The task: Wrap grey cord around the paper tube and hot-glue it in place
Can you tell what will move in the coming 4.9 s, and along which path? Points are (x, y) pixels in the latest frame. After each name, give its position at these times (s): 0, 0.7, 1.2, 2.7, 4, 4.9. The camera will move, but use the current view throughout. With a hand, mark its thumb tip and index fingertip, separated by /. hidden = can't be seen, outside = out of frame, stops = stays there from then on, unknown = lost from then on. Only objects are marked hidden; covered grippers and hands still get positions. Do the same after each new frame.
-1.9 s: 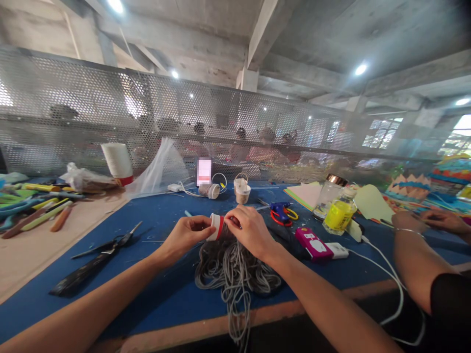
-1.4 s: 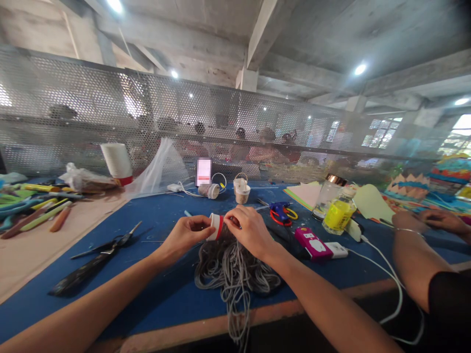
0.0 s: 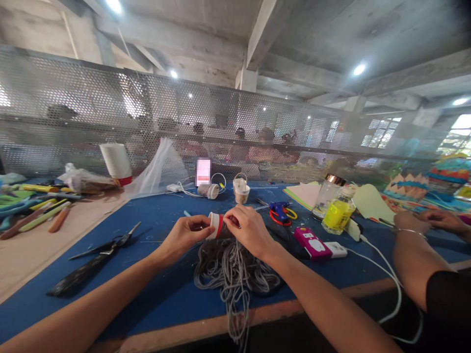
white and red paper tube wrapped in cord: (221, 227) (221, 226) (221, 227) (219, 219) (213, 214) (211, 211)
blue hot glue gun: (279, 210) (279, 210) (279, 210) (279, 210) (279, 189) (233, 211)
left hand: (217, 229)/(217, 230) (216, 229)/(217, 231) (216, 228)/(217, 230) (210, 219)/(212, 222) (204, 214)/(205, 216) (205, 212)/(208, 212)
right hand: (227, 219)/(227, 220) (227, 219)/(227, 220) (227, 219)/(227, 220) (226, 216)/(227, 207) (280, 192)/(283, 189) (228, 223)/(230, 226)

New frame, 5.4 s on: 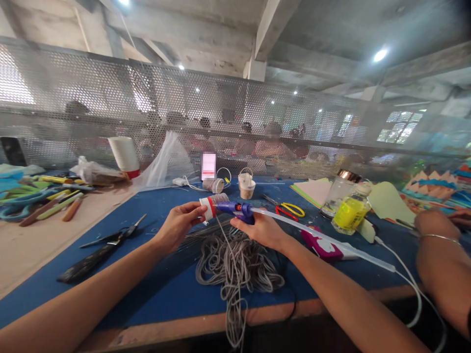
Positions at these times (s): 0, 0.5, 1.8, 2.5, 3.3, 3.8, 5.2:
right hand: (234, 221)/(236, 221) (233, 222)/(233, 216) (233, 220)/(241, 221) (234, 221)/(242, 222) (234, 225)/(244, 224) stops

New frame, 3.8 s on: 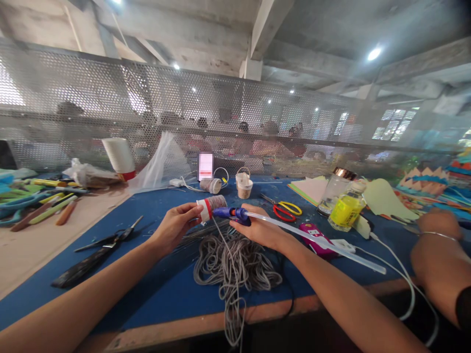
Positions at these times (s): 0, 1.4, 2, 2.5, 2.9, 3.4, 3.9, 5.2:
white and red paper tube wrapped in cord: (212, 207) (212, 208) (213, 209) (212, 208) (209, 207) (213, 207) (216, 206) (220, 212)
blue hot glue gun: (233, 214) (233, 215) (243, 200) (284, 182) (284, 190) (277, 202) hidden (278, 205)
left hand: (204, 207)/(206, 209) (204, 208)/(206, 209) (204, 208)/(207, 210) (203, 207)/(205, 208) (201, 206)/(202, 207) (204, 208)/(206, 209) (205, 209)/(208, 207) (214, 217)/(216, 213)
right hand: (232, 222)/(244, 223) (233, 223)/(244, 223) (236, 210)/(234, 210) (277, 186)/(277, 184) (282, 200)/(288, 195) (279, 209)/(283, 204) (251, 202)/(251, 204) (228, 220)/(228, 221)

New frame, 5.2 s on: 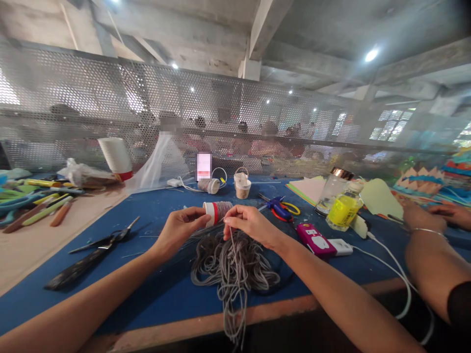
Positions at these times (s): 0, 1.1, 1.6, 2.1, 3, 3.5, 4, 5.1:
white and red paper tube wrapped in cord: (218, 213) (222, 222) (222, 223) (223, 224) (223, 225) stops
left hand: (212, 217)/(214, 213) (214, 221)/(218, 216) (215, 223)/(219, 218) (214, 223)/(219, 219) (214, 224)/(219, 222) (214, 225)/(219, 224) stops
right hand: (226, 220)/(226, 221) (228, 212)/(228, 214) stops

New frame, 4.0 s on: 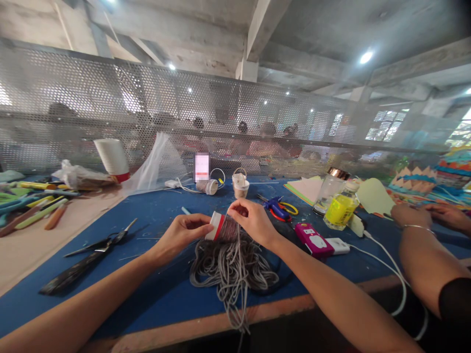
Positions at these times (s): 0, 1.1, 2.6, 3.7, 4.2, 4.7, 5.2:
left hand: (213, 227)/(218, 225) (215, 228)/(219, 227) (215, 228)/(219, 228) (213, 224)/(217, 225) (209, 218)/(212, 217) (208, 216)/(211, 220) (209, 219)/(213, 221)

